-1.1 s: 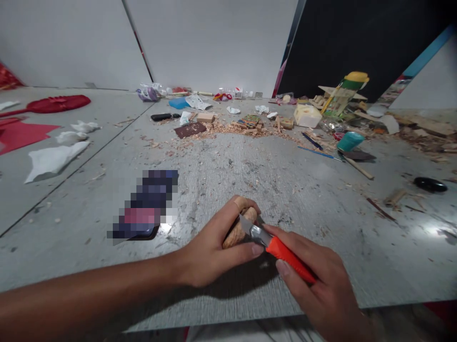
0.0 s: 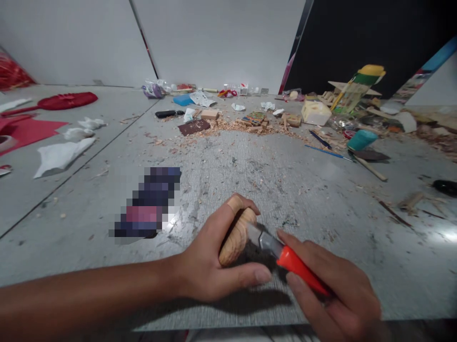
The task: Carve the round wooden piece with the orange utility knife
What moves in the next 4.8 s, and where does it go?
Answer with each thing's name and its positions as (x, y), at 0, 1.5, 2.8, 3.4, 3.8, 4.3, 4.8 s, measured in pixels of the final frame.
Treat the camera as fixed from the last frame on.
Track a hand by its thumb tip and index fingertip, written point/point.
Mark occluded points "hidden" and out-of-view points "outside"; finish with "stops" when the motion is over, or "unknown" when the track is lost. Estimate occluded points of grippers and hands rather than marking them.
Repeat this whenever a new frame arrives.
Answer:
round wooden piece with green markings: (237, 237) (242, 231) (217, 190) (201, 191) (192, 191) (235, 220) hidden
orange utility knife: (290, 259) (284, 264) (307, 241) (297, 251) (304, 254) (292, 251) (286, 261)
left hand: (275, 283)/(262, 218) (288, 284)/(248, 222) (216, 201)/(219, 196) (175, 188)/(144, 194) (193, 209)/(193, 189) (238, 244)/(256, 210) (173, 192)/(146, 187)
right hand: (293, 265)/(278, 236) (286, 268)/(270, 243) (306, 244)/(298, 223) (295, 256)/(289, 237) (302, 258)/(292, 238) (288, 257)/(275, 238) (283, 266)/(269, 248)

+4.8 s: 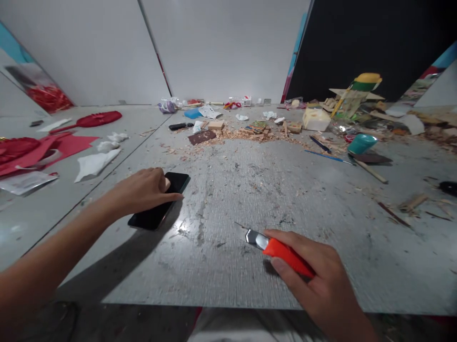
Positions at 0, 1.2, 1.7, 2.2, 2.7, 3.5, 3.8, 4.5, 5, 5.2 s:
round wooden piece with green markings: hidden (179, 191) (241, 228) (231, 227) (231, 227) (234, 224) (230, 224) (231, 228) (233, 228) (229, 231)
orange utility knife: (276, 250) (275, 249) (288, 244) (271, 258) (269, 254) (269, 247) (276, 249) (279, 246) (271, 253) (280, 247)
left hand: (183, 193)/(161, 189) (190, 199)/(181, 184) (266, 257)/(251, 218) (242, 247)/(240, 227) (268, 270)/(240, 218) (270, 246)/(237, 220) (273, 262)/(235, 217) (272, 249)/(236, 221) (273, 257)/(237, 229) (268, 257)/(234, 225)
right hand: (273, 255)/(262, 239) (274, 256)/(262, 238) (283, 248)/(274, 230) (273, 266)/(263, 242) (271, 259)/(259, 238) (270, 249)/(262, 228) (278, 256)/(266, 233) (280, 250)/(272, 225) (273, 254)/(262, 230) (279, 249)/(271, 225)

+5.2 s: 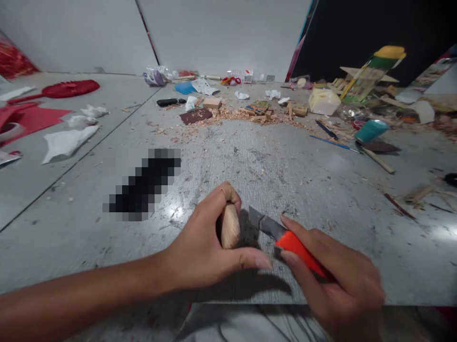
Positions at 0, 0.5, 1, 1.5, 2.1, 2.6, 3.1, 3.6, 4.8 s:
round wooden piece with green markings: (230, 226) (234, 221) (241, 216) (234, 220) (235, 227) (220, 249) (235, 225) (235, 226) (232, 241)
orange utility knife: (288, 243) (287, 244) (277, 248) (270, 253) (275, 259) (368, 192) (282, 264) (283, 265) hidden
left hand: (277, 258)/(235, 218) (253, 226)/(230, 217) (252, 231)/(270, 203) (251, 246)/(258, 214) (243, 266)/(235, 241) (230, 290)/(246, 247) (257, 283)/(250, 220) (259, 291)/(243, 229) outside/(240, 243)
right hand: (286, 244)/(279, 219) (285, 251)/(275, 230) (273, 255)/(266, 228) (270, 261)/(258, 231) (277, 262)/(263, 234) (344, 205)/(349, 191) (287, 271)/(275, 241) (285, 270)/(269, 240) unknown

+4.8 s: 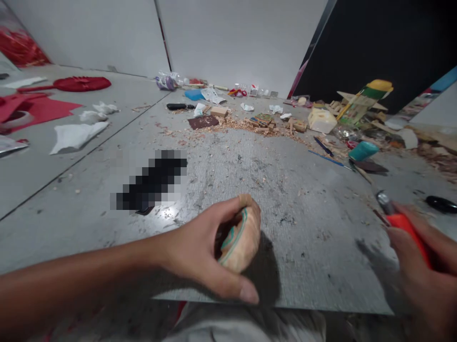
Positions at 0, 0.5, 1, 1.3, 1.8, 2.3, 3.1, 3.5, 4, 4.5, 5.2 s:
round wooden piece with green markings: (240, 240) (244, 226) (246, 232) (242, 261) (243, 228) (244, 225) (240, 239) (239, 222) (242, 229) (235, 220) (241, 232)
orange utility knife: hidden (293, 260) (293, 268) (363, 211) (297, 274) (294, 268) (380, 193) (316, 251) (294, 262) (312, 249) (281, 261)
left hand: (256, 331)/(247, 243) (268, 275)/(258, 212) (263, 284)/(249, 231) (253, 328)/(249, 248) (261, 283)/(246, 230) (254, 269)/(242, 227) (260, 279)/(239, 233) (266, 256)/(238, 216) (257, 276)/(238, 235) (249, 257)/(254, 207) (244, 281)/(248, 242)

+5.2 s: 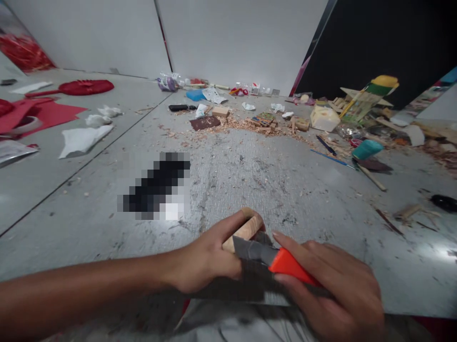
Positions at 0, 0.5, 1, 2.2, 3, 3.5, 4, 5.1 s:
round wooden piece with green markings: (243, 234) (233, 233) (243, 225) (244, 226) (244, 241) (243, 236) (241, 234) (241, 232)
orange utility knife: (281, 262) (348, 243) (280, 258) (283, 256) (302, 272) (317, 259) (311, 270) (289, 268)
left hand: (245, 282)/(249, 243) (244, 295)/(265, 225) (261, 269)/(254, 223) (263, 266)/(252, 227) (257, 299)/(256, 241) (240, 299)/(250, 248) (252, 291)/(252, 231) (260, 281)/(251, 211)
right hand: (275, 267)/(270, 237) (346, 245)/(342, 227) (282, 261)/(271, 242) (281, 264)/(274, 239) (305, 279)/(292, 249) (321, 264)/(322, 235) (317, 272)/(301, 248) (298, 269)/(284, 241)

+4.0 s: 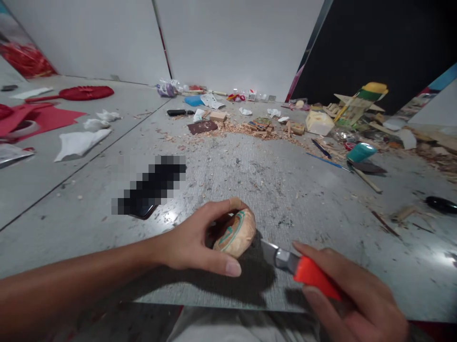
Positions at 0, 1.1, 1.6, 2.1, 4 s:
round wooden piece with green markings: (235, 235) (236, 233) (242, 239) (237, 235) (235, 222)
orange utility knife: (306, 271) (283, 269) (303, 276) (302, 277) (280, 255)
left hand: (244, 292)/(247, 232) (254, 282)/(246, 213) (252, 300)/(249, 231) (253, 287)/(243, 214) (255, 265)/(237, 217)
right hand: (312, 273)/(296, 248) (292, 270)/(278, 241) (319, 270)/(317, 241) (299, 281)/(284, 252) (286, 263)/(271, 235)

